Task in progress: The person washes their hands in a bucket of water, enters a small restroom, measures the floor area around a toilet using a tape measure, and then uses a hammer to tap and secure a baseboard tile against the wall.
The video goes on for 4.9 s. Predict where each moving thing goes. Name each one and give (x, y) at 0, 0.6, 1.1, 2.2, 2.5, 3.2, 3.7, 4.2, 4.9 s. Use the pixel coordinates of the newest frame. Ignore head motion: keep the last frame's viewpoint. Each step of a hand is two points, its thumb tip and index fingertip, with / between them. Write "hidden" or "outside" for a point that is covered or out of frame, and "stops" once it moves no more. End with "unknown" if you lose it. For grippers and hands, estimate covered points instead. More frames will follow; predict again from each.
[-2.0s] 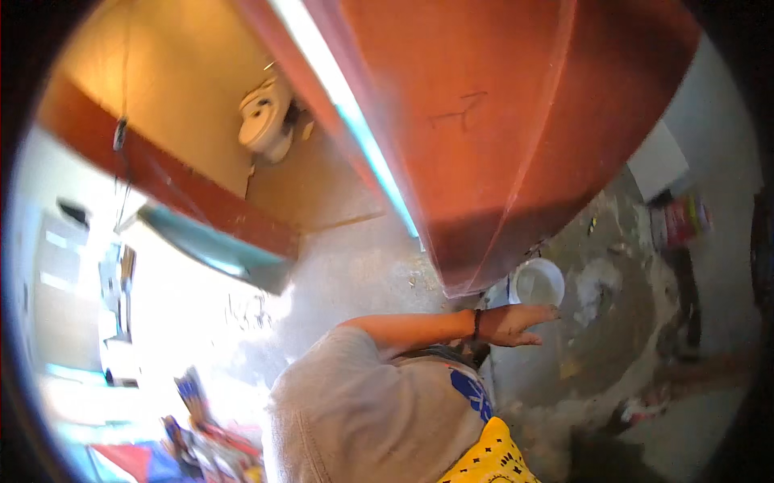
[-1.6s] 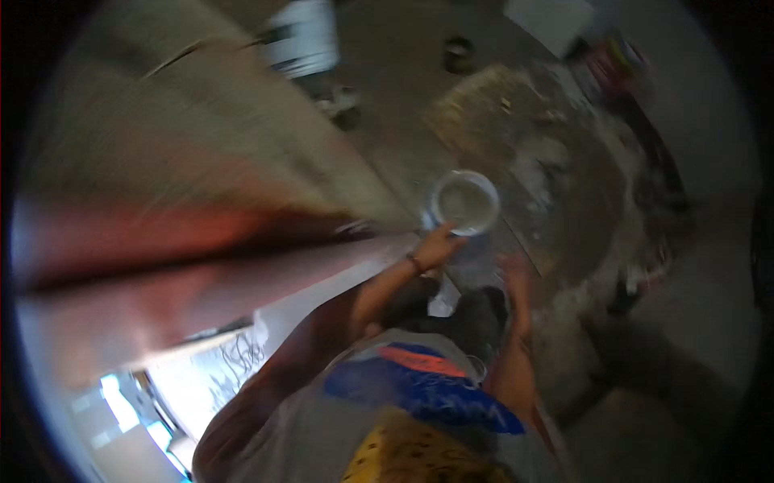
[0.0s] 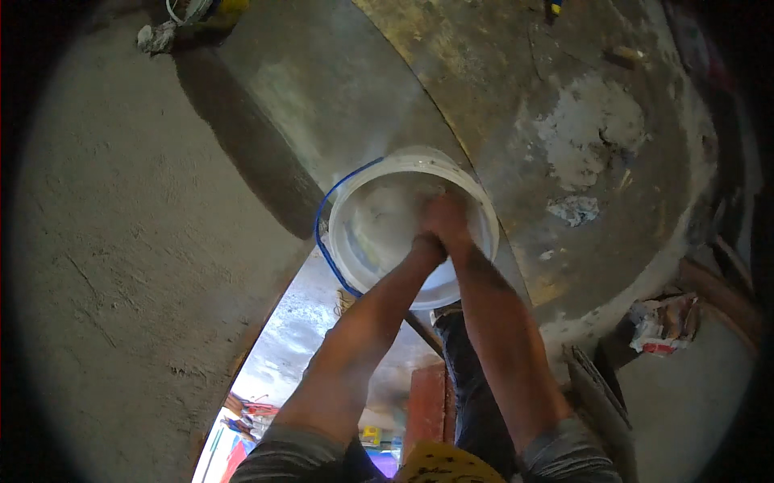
left hand: (453, 218)/(444, 205) (443, 209)/(427, 200) (452, 225)/(456, 211) (254, 464)/(252, 459) (251, 464)/(244, 460) (260, 447)/(266, 444) (76, 342)/(71, 331) (41, 295)/(36, 284) (66, 263)/(72, 263)
right hand: (423, 206)/(426, 194) (416, 233)/(415, 221) (416, 214)/(416, 208) (524, 413)/(534, 393) (441, 431)/(452, 415) (249, 398)/(257, 389) (53, 327)/(53, 311) (67, 265)/(70, 263) (56, 204)/(59, 194)

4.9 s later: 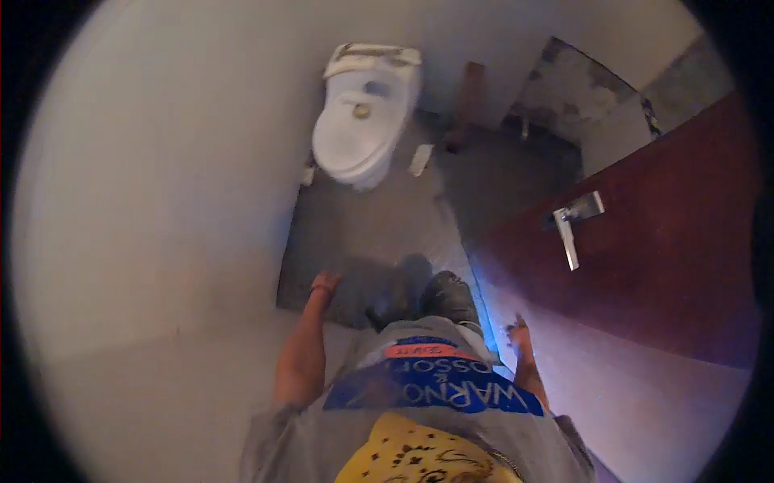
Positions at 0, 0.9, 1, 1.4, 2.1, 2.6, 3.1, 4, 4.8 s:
reddish-brown wooden door with silver handle: (629, 290) (639, 340) (640, 336) (636, 327) (631, 270) stops
left hand: (347, 271)/(332, 265) (323, 167)/(326, 162) (322, 146)/(326, 142) (342, 94)/(347, 92) (481, 106)/(482, 107) (421, 105)/(413, 105) (478, 104)/(472, 106) (530, 100)/(528, 102) (618, 158)/(615, 159)
right hand: (511, 326)/(514, 321) (512, 206)/(521, 213) (506, 197)/(516, 205) (486, 181)/(493, 198) (340, 251)/(349, 252) (406, 256)/(405, 256) (435, 261)/(432, 261) (540, 230)/(533, 234) (489, 149)/(488, 150)

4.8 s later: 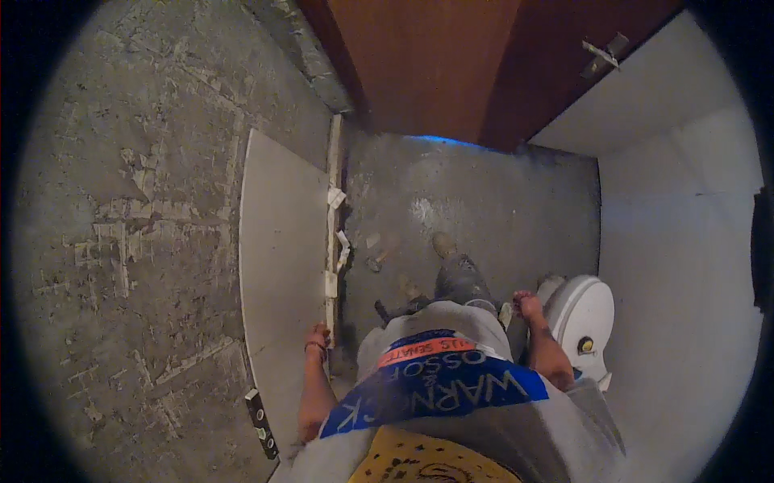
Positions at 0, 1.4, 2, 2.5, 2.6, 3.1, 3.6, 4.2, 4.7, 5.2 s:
left hand: (321, 320)/(323, 320) (342, 328)/(344, 330) (341, 326)/(340, 327) (342, 323)/(344, 327) (343, 324)/(344, 326) (344, 325)/(343, 325) (342, 326)/(340, 325) (344, 335)/(343, 336) (341, 329)/(338, 328) (341, 324)/(340, 324)
right hand: (514, 294)/(511, 296) (508, 332)/(507, 330) (507, 330)/(504, 326) (506, 326)/(505, 328) (508, 327)/(507, 329) (506, 331)/(505, 331) (502, 349)/(500, 347) (508, 330)/(505, 332) (500, 340)/(498, 340) (500, 340)/(499, 339)

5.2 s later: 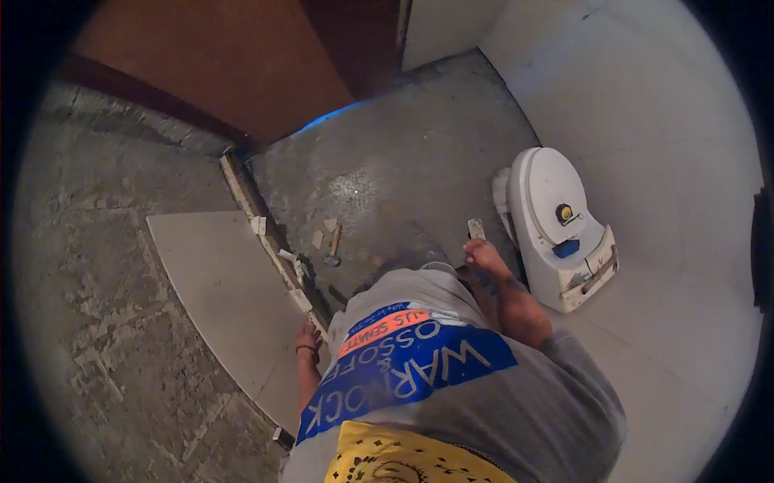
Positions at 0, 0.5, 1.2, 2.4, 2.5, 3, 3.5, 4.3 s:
left hand: (310, 318)/(311, 318) (313, 321)/(314, 320) (312, 318)/(316, 320) (406, 346)/(402, 348) (414, 335)/(417, 336) (437, 333)/(439, 333) stops
right hand: (467, 246)/(467, 247) (468, 246)/(465, 245) (464, 244)/(465, 244) (450, 145)/(454, 150) (457, 147)/(465, 154) (457, 169)/(461, 171) (475, 168)/(480, 170) (474, 163)/(473, 163)

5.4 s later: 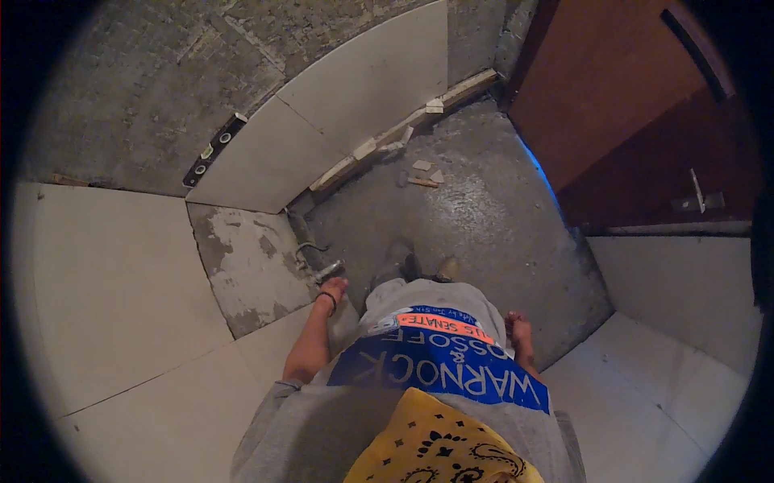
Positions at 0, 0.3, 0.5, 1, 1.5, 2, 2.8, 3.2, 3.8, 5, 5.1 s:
left hand: (345, 277)/(343, 285) (345, 282)/(344, 285) (346, 281)/(345, 284) (347, 279)/(345, 284) (349, 282)/(346, 280) (351, 281)/(346, 279) (259, 185)/(247, 179) (341, 215)/(335, 201) (344, 214)/(346, 218) (418, 187)/(426, 173) (431, 206)/(446, 190)
right hand: (512, 308)/(510, 313) (510, 310)/(509, 315) (511, 307)/(510, 312) (511, 307)/(509, 310) (512, 307)/(510, 311) (513, 307)/(511, 311) (518, 303)/(517, 309) (519, 288)/(514, 297) (498, 316)/(496, 317) (451, 288)/(447, 290) (461, 240)/(461, 241)

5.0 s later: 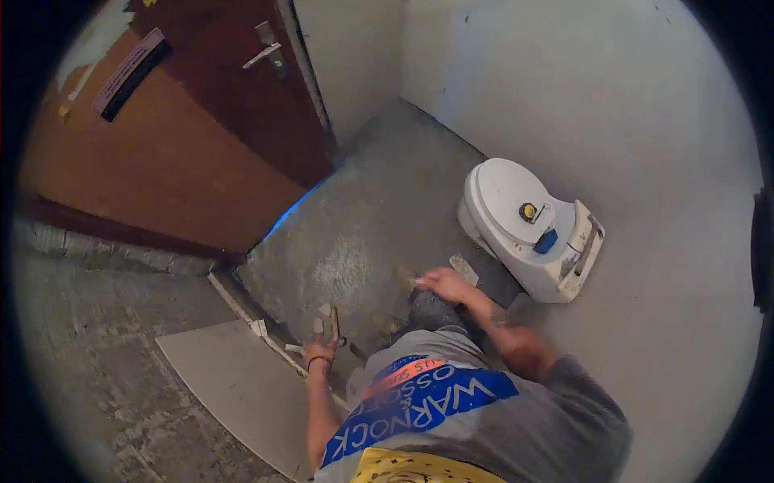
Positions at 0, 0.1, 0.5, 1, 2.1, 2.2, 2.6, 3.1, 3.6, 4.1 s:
yellow and black tape measure: (527, 211) (527, 211) (527, 211) (527, 211) (527, 211) (527, 211) (527, 211) (525, 204) (429, 226) (377, 412)
left hand: (337, 336)/(321, 331) (351, 321)/(333, 310) (357, 318)/(343, 302) (332, 386)/(331, 385) (362, 396)/(358, 396) (348, 386)/(348, 386) (319, 377)/(314, 379) (373, 392)/(365, 401) (393, 299)/(373, 299) (356, 386)/(344, 382)
right hand: (423, 281)/(425, 282) (376, 289)/(376, 287) (366, 288)/(370, 278) (509, 339)/(510, 337) (508, 312)/(513, 311) (502, 283)/(512, 279) (511, 224)/(519, 226) (520, 212)/(521, 212) (424, 214)/(408, 202) (368, 373)/(343, 386)

